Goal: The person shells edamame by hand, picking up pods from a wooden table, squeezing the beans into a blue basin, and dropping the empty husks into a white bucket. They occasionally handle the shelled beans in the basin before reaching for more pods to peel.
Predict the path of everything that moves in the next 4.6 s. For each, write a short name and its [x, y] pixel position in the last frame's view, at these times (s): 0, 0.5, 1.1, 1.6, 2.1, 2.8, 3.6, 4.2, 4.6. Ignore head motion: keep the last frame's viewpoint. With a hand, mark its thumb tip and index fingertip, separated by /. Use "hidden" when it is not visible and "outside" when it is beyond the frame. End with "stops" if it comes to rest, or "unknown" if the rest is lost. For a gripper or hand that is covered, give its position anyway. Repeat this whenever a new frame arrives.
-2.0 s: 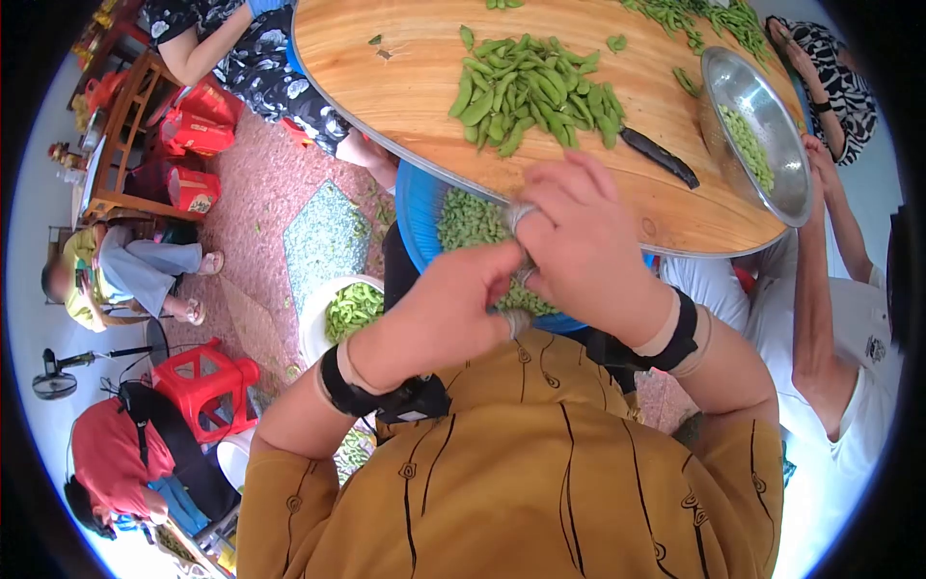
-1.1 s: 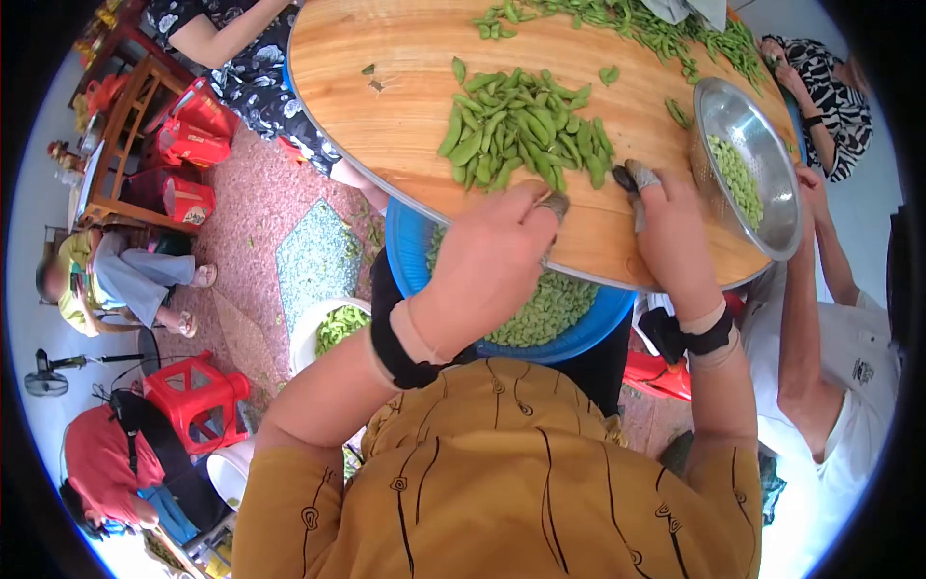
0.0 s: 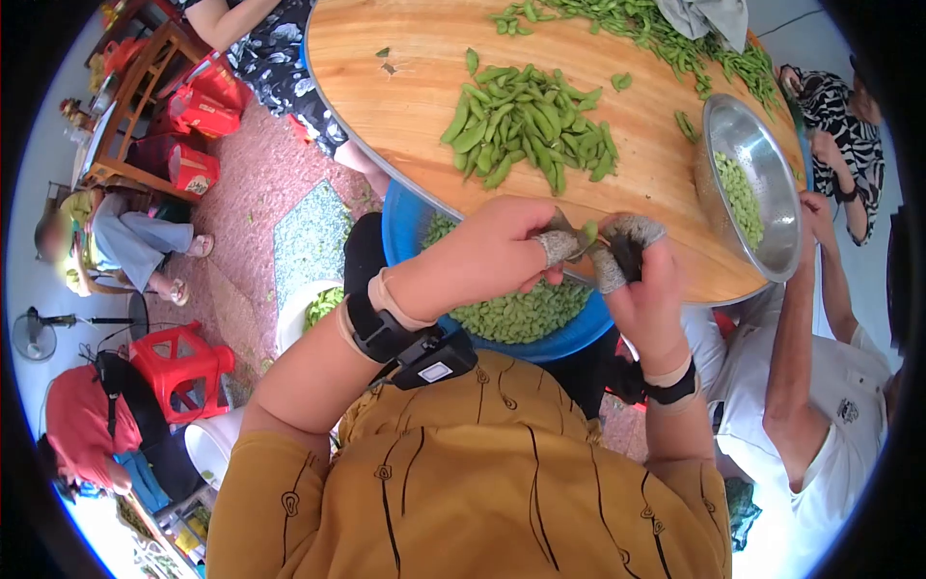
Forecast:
small black-handled knife: [625, 255] [583, 323] [567, 335] [531, 305] [509, 309] [509, 292] [508, 284] [504, 289] [525, 302]
green edamame pod: [584, 236] [561, 289] [536, 297] [505, 282] [480, 287] [480, 272] [493, 280] [484, 293] [488, 292]
left hand: [555, 249]/[563, 260] [530, 303]/[549, 284] [498, 315]/[506, 295] [476, 300]/[477, 283] [462, 288]/[471, 293] [459, 261]/[473, 268] [468, 289]/[471, 292] [467, 305]/[467, 292] [472, 287]/[484, 296]
right hand: [595, 261]/[605, 233] [580, 339]/[572, 298] [571, 345]/[552, 300] [538, 323]/[518, 298] [515, 299]/[494, 293] [508, 282]/[490, 277] [509, 297]/[489, 280] [509, 307]/[491, 301] [521, 302]/[501, 294]

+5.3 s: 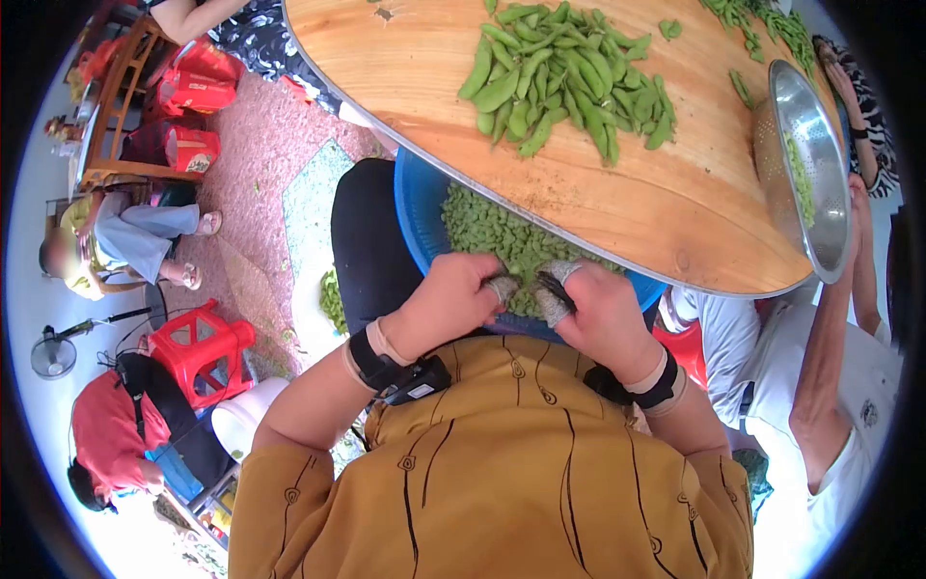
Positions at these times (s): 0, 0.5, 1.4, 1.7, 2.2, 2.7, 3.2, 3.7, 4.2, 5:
small black-handled knife: [556, 291] [574, 287] [672, 265] [621, 306] [595, 272] [582, 291] [567, 289] [552, 278] [587, 283] [682, 174]
green edamame pod: [522, 297] [541, 306] hidden hidden hidden hidden hidden hidden hidden hidden
green edamame pod: hidden hidden hidden hidden [560, 247] [553, 281] [537, 283] [524, 294] [549, 294] hidden
left hand: [500, 282]/[499, 296] [533, 328]/[528, 337] [548, 262]/[561, 280] [565, 253]/[570, 276] [535, 280]/[544, 275] [530, 312]/[536, 308] [503, 295]/[516, 291] [489, 307]/[499, 296] [523, 322]/[534, 324] [420, 281]/[413, 261]
right hand: [555, 303]/[557, 279] [551, 312]/[548, 299] [627, 254]/[635, 225] [583, 313]/[579, 277] [593, 297]/[565, 249] [586, 301]/[549, 278] [560, 301]/[537, 285] [550, 305]/[564, 280] [562, 309]/[553, 300] [653, 180]/[668, 157]

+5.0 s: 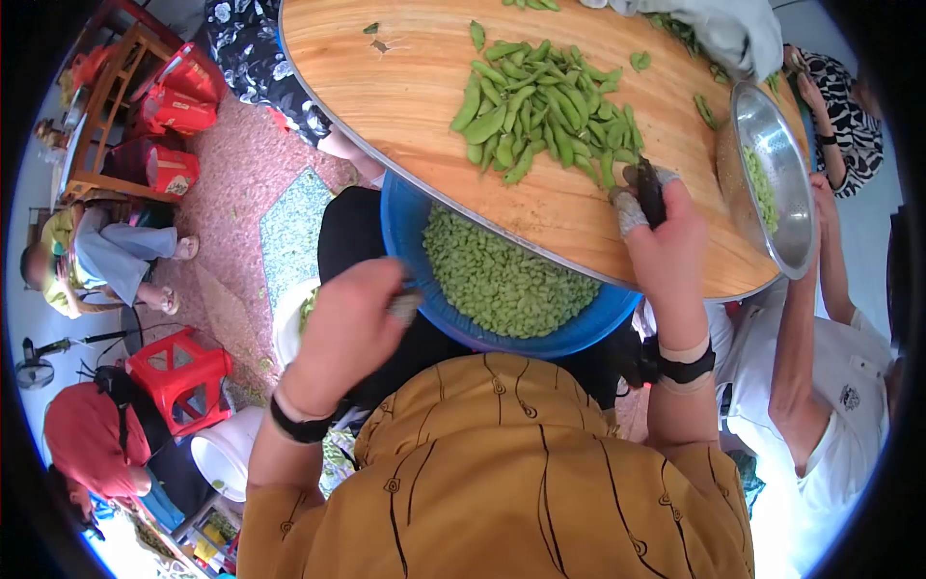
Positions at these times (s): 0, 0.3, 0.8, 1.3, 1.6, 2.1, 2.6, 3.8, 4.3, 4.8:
small black-handled knife: [650, 194] [631, 253] [596, 278] [567, 304] [555, 295] [541, 305] [544, 301] [555, 290] [556, 294] [550, 301]
green edamame pod: [608, 174] [579, 227] [536, 256] [536, 301] [525, 286] [511, 296] [506, 283] hidden hidden hidden
green edamame pod: hidden hidden hidden hidden hidden hidden hidden [518, 263] [523, 278] [526, 290]
left hand: [414, 300]/[407, 282] [557, 268]/[579, 252] [514, 282]/[522, 267] [510, 332]/[512, 323] [500, 304]/[496, 290] [493, 316]/[504, 323] [472, 278]/[479, 266] [471, 298]/[501, 290] [475, 308]/[493, 290] [501, 299]/[502, 309]
right hand: [624, 201]/[637, 179] [599, 256]/[595, 235] [591, 300]/[571, 240] [564, 316]/[531, 296] [547, 313]/[523, 294] [529, 321]/[514, 299] [541, 317]/[553, 301] [553, 321]/[544, 286] [564, 329]/[534, 285] [546, 330]/[520, 289]

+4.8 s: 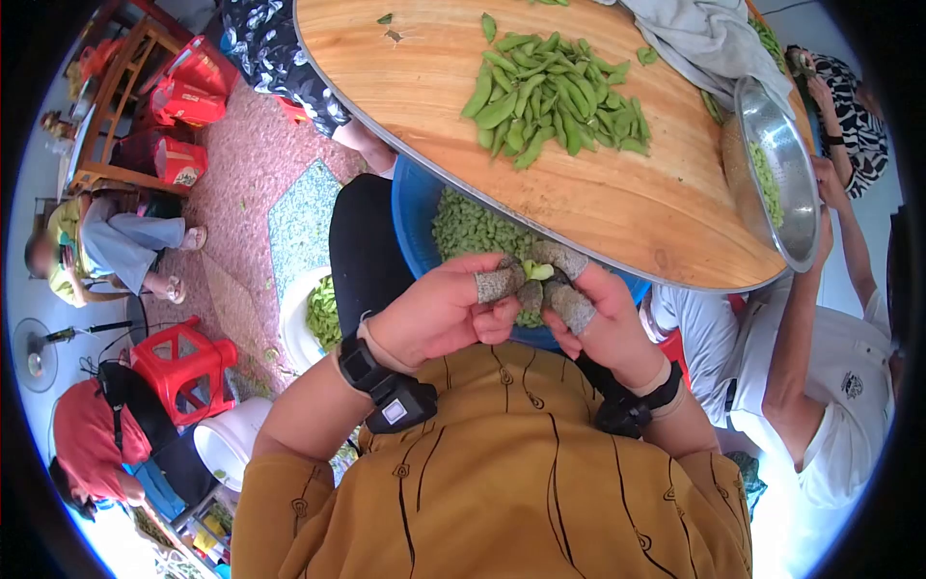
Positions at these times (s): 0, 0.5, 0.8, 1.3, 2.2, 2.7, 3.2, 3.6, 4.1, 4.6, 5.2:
small black-handled knife: [560, 282] [562, 275] [555, 291] [527, 277] [654, 210] [614, 224] [605, 242] [582, 264] [573, 277] [537, 276] [534, 319]
green edamame pod: [537, 271] [530, 292] [525, 314] [505, 290] hidden hidden hidden hidden hidden hidden hidden
green edamame pod: hidden hidden hidden hidden hidden [570, 191] [572, 231] [546, 260] [532, 267] [498, 283] hidden
left hand: [512, 278]/[513, 288] [516, 293]/[522, 305] [507, 310]/[503, 327] [477, 296]/[480, 286] [559, 209]/[570, 175] [531, 220]/[545, 219] [516, 243]/[541, 223] [531, 278]/[528, 259] [511, 280]/[527, 287] [462, 308]/[494, 302] [487, 337]/[515, 271]
right hand: [556, 311]/[531, 271] [542, 295]/[539, 290] [537, 322]/[538, 313] [548, 303]/[553, 284] [643, 216]/[643, 182] [593, 253]/[592, 194] [603, 263]/[575, 220] [575, 279]/[549, 255] [567, 297]/[544, 278] [541, 300]/[547, 277] [532, 337]/[537, 313]

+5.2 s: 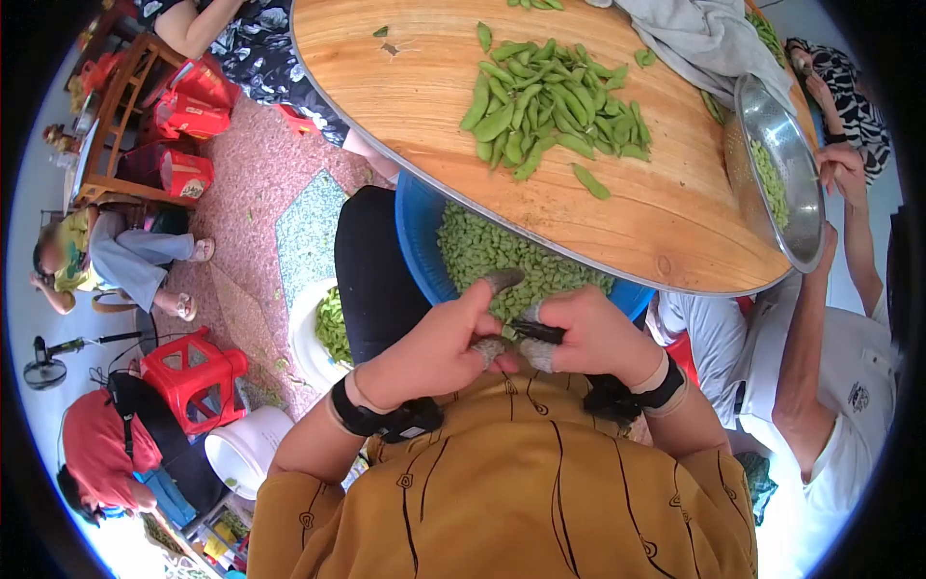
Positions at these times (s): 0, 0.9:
small black-handled knife: [537, 331] [622, 260]
green edamame pod: [590, 181] [570, 264]
left hand: [490, 350]/[516, 283] [528, 281]/[542, 257]
right hand: [534, 350]/[539, 325] [590, 283]/[585, 245]

